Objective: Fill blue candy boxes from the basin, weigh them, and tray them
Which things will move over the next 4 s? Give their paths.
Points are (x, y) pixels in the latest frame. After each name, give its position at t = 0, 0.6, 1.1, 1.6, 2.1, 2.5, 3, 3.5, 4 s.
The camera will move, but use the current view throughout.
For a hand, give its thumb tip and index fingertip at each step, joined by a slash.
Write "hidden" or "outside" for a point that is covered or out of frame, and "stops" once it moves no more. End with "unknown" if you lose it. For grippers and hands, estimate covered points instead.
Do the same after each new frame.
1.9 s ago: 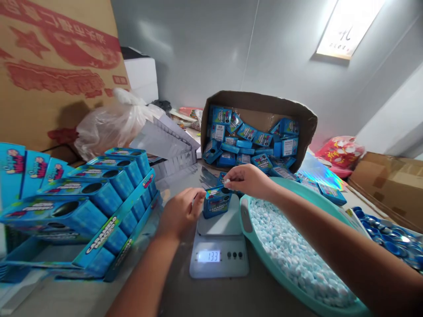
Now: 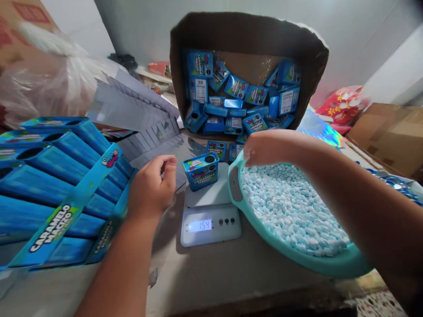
left hand: (174, 159)/(177, 158) (175, 159)/(172, 156) (173, 160)/(171, 156) (170, 159)/(168, 155) (166, 161)/(152, 146) (166, 163)/(155, 150) (170, 162)/(157, 149) stops
right hand: (246, 163)/(247, 165) (257, 182)/(259, 183) (263, 182)/(262, 182) (218, 150)/(214, 150) (231, 148)/(232, 156) (245, 179)/(251, 174) (254, 195)/(256, 187) (260, 178)/(264, 182) (212, 154)/(207, 154)

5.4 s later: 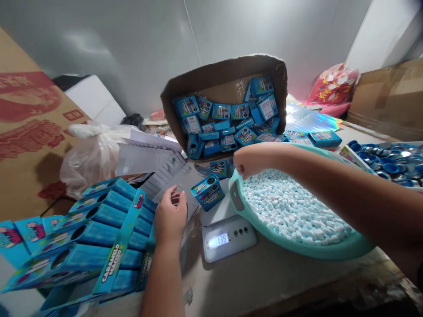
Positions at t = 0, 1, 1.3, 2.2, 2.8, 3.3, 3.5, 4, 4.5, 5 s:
left hand: (182, 191)/(177, 186) (183, 191)/(177, 185) (184, 192)/(179, 186) (185, 192)/(181, 186) (186, 192)/(182, 186) (185, 191)/(183, 187) (183, 192)/(181, 188) (185, 192)/(169, 180) (183, 191)/(166, 181) (181, 191)/(170, 182)
right hand: (245, 177)/(247, 178) (259, 195)/(261, 183) (254, 200)/(261, 189) (221, 170)/(214, 168) (259, 208)/(259, 197) (247, 178)/(249, 179) (219, 169)/(222, 169) (208, 181)/(203, 179) (256, 197)/(252, 188) (260, 197)/(256, 196)

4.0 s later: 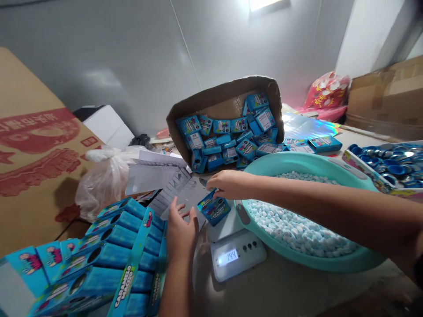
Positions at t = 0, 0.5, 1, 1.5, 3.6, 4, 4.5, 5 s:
left hand: (193, 207)/(177, 197) (191, 206)/(174, 198) (189, 206)/(178, 198) (193, 203)/(186, 195) (188, 208)/(179, 196) (189, 206)/(187, 200) (197, 205)/(194, 201) (191, 205)/(175, 196)
right hand: (214, 195)/(209, 193) (262, 208)/(258, 199) (267, 208)/(263, 207) (262, 201)/(259, 202) unknown

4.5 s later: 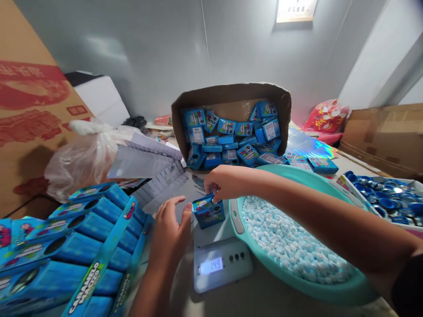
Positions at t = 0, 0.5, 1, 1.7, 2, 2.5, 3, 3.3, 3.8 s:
left hand: (189, 205)/(185, 199) (182, 204)/(166, 191) (184, 205)/(177, 197) (186, 204)/(173, 193) (186, 204)/(176, 195) (187, 205)/(179, 196) (187, 205)/(179, 197) (184, 204)/(181, 199) (186, 207)/(184, 201)
right hand: (216, 202)/(208, 195) (252, 212)/(252, 206) (264, 224)/(260, 216) (249, 200)/(248, 203) (249, 199)/(249, 201) (221, 190)/(221, 190) (230, 186)/(219, 189) (236, 192)/(240, 199) (236, 193)/(242, 200)

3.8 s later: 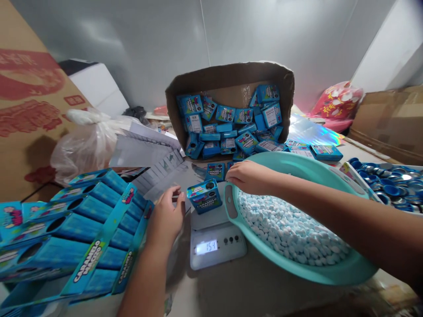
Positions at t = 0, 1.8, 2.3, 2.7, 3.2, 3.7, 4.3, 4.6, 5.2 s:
left hand: (182, 193)/(181, 188) (180, 194)/(181, 190) (182, 196)/(183, 192) (174, 194)/(176, 192) (173, 193)/(174, 189) (173, 190)/(175, 188) (173, 192)/(176, 190) stops

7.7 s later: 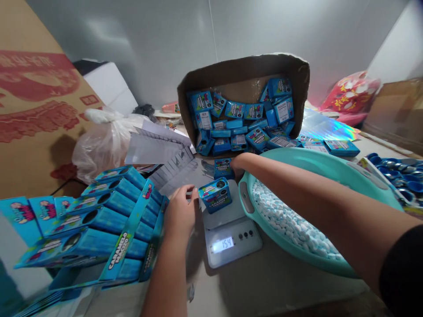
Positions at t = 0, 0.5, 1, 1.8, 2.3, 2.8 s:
left hand: (195, 190)/(196, 187) (196, 191)/(197, 189) (192, 189)/(193, 187) (192, 191)/(189, 184) (197, 193)/(195, 186) (239, 200)/(220, 176)
right hand: (232, 182)/(240, 176) (232, 178)/(237, 176) (224, 165)/(226, 167) (275, 207)/(267, 195) (278, 202)/(276, 202) (277, 204)/(271, 201)

